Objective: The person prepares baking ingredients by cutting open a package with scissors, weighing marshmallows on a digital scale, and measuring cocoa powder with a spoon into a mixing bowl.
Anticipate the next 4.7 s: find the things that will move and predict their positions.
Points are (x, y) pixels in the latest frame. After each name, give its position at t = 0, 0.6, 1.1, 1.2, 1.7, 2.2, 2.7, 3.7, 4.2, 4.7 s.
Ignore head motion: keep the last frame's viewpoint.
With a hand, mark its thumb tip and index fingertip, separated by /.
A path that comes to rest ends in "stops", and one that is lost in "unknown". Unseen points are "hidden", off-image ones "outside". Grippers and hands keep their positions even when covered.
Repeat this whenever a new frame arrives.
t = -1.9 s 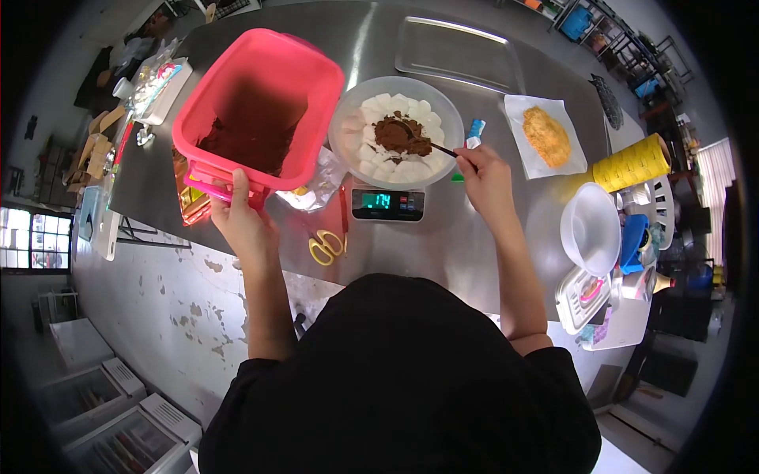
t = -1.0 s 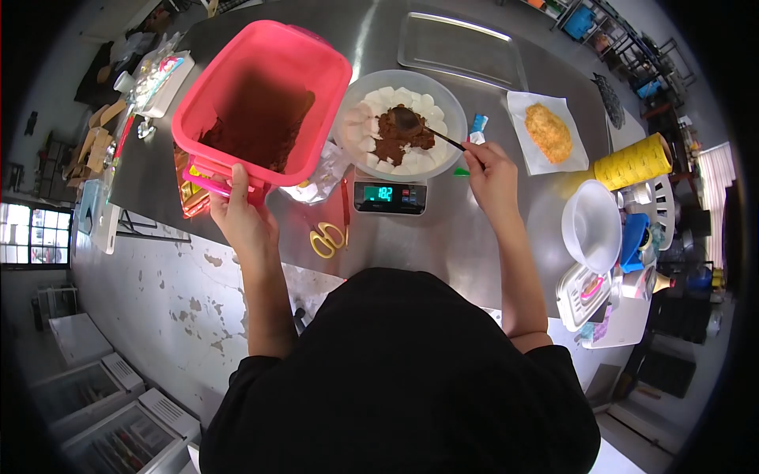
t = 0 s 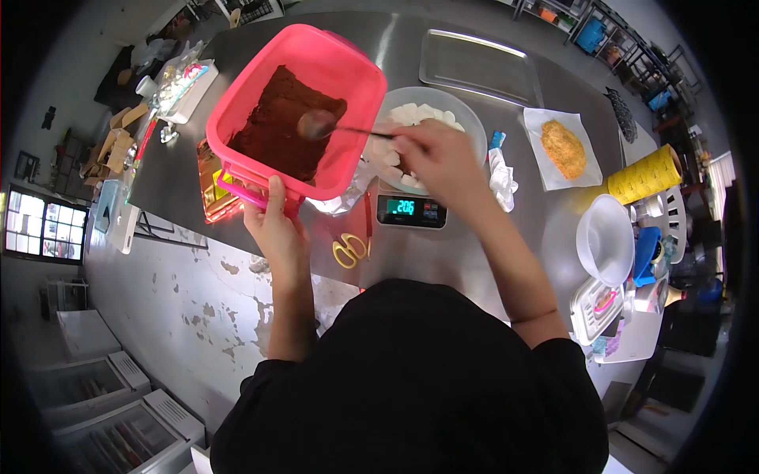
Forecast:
pink plastic cocoa container: (295, 115) (293, 121) (291, 128) (286, 130) (278, 110) (552, 243) (552, 272) stops
long metal spoon: (356, 130) (327, 144) (463, 156) (465, 161) (516, 102) (572, 268) (576, 278) (573, 265) (573, 265) hidden
white lid with pink handle: (598, 307) (598, 307) (598, 307) (598, 307) (598, 307) (598, 307) (598, 307) (598, 307) (596, 303) (607, 270)
left hand: (272, 177)/(265, 168) (273, 187)/(265, 178) (263, 187)/(256, 180) (258, 189)/(250, 180) (232, 163)/(231, 143) (486, 234)/(497, 221) (511, 255)/(516, 252) (505, 245)/(507, 238) (507, 246)/(508, 245) (499, 236)/(505, 238)
right hand: (403, 142)/(399, 135) (360, 147)/(357, 142) (490, 172)/(486, 162) (492, 178)/(490, 168) (555, 165)/(549, 153) (596, 270)/(596, 269) (597, 275)/(594, 274) (614, 271)/(615, 268) (617, 299)/(610, 310) (640, 295)/(641, 289)

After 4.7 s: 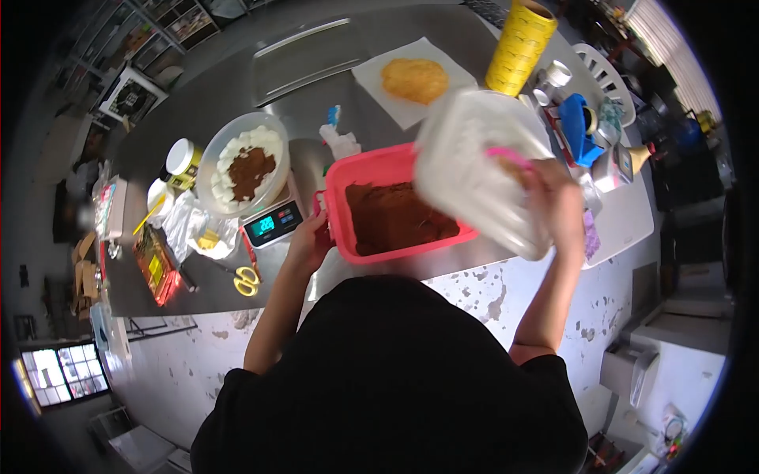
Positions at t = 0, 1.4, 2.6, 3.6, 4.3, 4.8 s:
pink plastic cocoa container: (401, 204) (401, 204) (401, 204) (396, 234) (385, 42) (451, 8)
white lid with pink handle: (486, 172) (404, 200) (404, 211) (397, 229) (388, 4) outside
left hand: (321, 210)/(333, 207) (336, 210)/(336, 199) (341, 214)/(335, 205) (310, 218)/(331, 215) (313, 252)/(327, 243) (361, 191)/(364, 184)
right hand: (536, 177)/(534, 169) (491, 174)/(496, 178) (475, 203)/(484, 214) (484, 245)/(461, 246) (468, 21)/(444, 33) outside/(465, 3)

